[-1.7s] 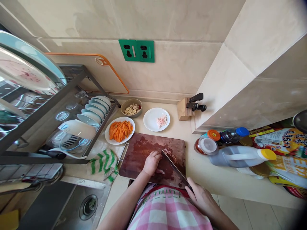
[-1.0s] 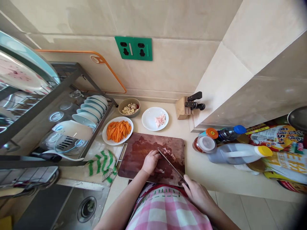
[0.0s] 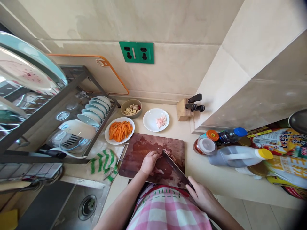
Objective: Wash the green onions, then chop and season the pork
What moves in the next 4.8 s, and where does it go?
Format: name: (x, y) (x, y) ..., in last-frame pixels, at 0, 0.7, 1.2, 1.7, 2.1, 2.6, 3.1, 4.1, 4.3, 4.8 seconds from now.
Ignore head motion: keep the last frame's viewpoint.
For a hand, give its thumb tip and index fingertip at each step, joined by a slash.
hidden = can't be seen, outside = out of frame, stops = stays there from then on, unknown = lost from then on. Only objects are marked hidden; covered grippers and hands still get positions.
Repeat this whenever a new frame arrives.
kitchen cleaver: (176, 167) (173, 167) (175, 166) (173, 167) (168, 166) (175, 163) (176, 165) (175, 168) (168, 159) (172, 165)
raw pork: (162, 155) (161, 154) (161, 154) (159, 154) (157, 170) (159, 174) (163, 158) (163, 156) stops
left hand: (159, 158)/(161, 156) (159, 157)/(161, 158) (158, 156)/(159, 157) (156, 156)/(158, 156) (154, 164)/(155, 162) (163, 169)/(162, 171) (163, 161)/(165, 161) (163, 159)/(165, 159) stops
right hand: (188, 184)/(185, 181) (186, 183)/(183, 181) (187, 184)/(184, 182) (184, 182)/(182, 177) (181, 181)/(178, 180) (185, 178)/(182, 175) (186, 182)/(184, 181) (189, 186)/(187, 186) (181, 176)/(179, 175) (183, 180)/(181, 179)

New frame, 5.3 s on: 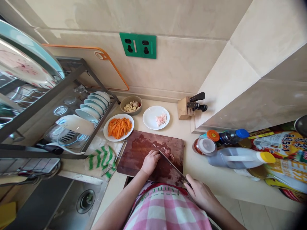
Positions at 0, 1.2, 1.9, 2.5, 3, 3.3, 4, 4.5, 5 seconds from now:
kitchen cleaver: (173, 166) (173, 164) (174, 165) (175, 164) (167, 157) (170, 161) (167, 158) (176, 167) (173, 164)
raw pork: (161, 153) (161, 155) (162, 157) (162, 156) (161, 157) (161, 157) (161, 157) (159, 155) (150, 166)
left hand: (161, 157)/(163, 156) (161, 158)/(163, 158) (162, 159)/(164, 159) (162, 160)/(164, 159) (161, 159)/(163, 160) (161, 159)/(163, 160) (160, 159)/(162, 160) (158, 156)/(160, 157) (152, 154)/(157, 152)
right hand: (186, 182)/(184, 181) (186, 179)/(184, 178) (185, 179)/(184, 179) (188, 180)/(187, 181) (177, 169)/(176, 169) (179, 172)/(178, 173) (175, 170)/(174, 170) (188, 182)/(186, 177) (185, 178)/(183, 180)

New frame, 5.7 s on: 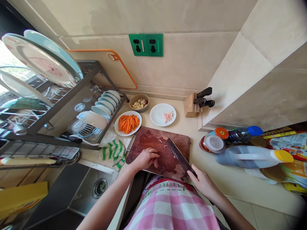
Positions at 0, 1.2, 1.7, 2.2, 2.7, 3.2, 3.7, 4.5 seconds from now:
kitchen cleaver: (179, 157) (178, 158) (175, 157) (174, 154) (161, 141) (168, 151) (173, 153) (169, 153)
raw pork: (155, 162) (163, 151) stops
left hand: (154, 158)/(160, 157) (163, 152)/(166, 151) (164, 151)/(166, 149) (164, 151)/(165, 151) (164, 151)/(166, 151) (163, 151)/(165, 151) (162, 151)/(164, 151) (161, 153)/(164, 151)
right hand: (188, 171)/(186, 170) (187, 172)/(186, 167) (185, 173)/(183, 172) (183, 168)/(182, 166) (170, 156)/(171, 155) (177, 163)/(177, 164) (185, 169)/(184, 168) (179, 165)/(178, 165)

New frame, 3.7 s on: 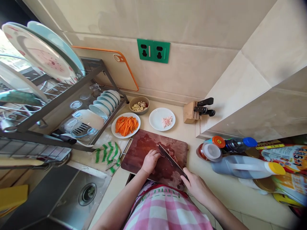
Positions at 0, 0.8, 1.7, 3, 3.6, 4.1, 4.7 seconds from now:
kitchen cleaver: (171, 160) (167, 160) (156, 148) (157, 152) (155, 150) (154, 150) (177, 158)
raw pork: (161, 155) (160, 156) (158, 156) (155, 157) (155, 157) (154, 156) (164, 153)
left hand: (160, 157)/(162, 157) (159, 158)/(161, 157) (157, 158)/(159, 157) (155, 157)/(157, 156) (154, 157)/(156, 157) (154, 156)/(155, 158) (162, 152)/(165, 151)
right hand: (183, 177)/(182, 176) (177, 172)/(176, 173) (166, 163)/(166, 162) (167, 165)/(167, 165) (165, 164)/(165, 164) (164, 163)/(164, 164) (183, 174)/(182, 177)

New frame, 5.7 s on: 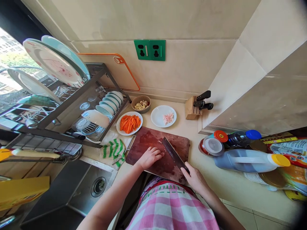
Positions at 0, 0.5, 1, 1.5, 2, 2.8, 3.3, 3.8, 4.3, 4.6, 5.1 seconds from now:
kitchen cleaver: (174, 154) (173, 154) (173, 160) (171, 157) (163, 151) (170, 157) (165, 154) (159, 152) (156, 150) (166, 158) (160, 153)
right hand: (183, 168)/(181, 168) (182, 168)/(181, 168) (183, 174)/(183, 175) (183, 172)/(182, 172) (173, 165)/(174, 165) (183, 170)/(183, 171) (177, 167)/(177, 167) (171, 163)/(171, 163) (168, 162)/(169, 162) (178, 170)/(179, 171) (172, 167)/(172, 167)

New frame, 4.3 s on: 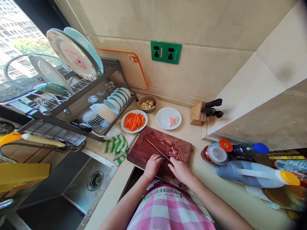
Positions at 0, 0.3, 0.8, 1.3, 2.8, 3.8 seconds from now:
kitchen cleaver: (159, 151) (168, 161) (163, 155) (159, 154) (164, 162) (162, 159)
right hand: (170, 165)/(170, 165) (180, 175)/(180, 176) (173, 170)/(173, 170) (170, 169)/(170, 169) (175, 175)/(175, 176) (173, 173)/(173, 176)

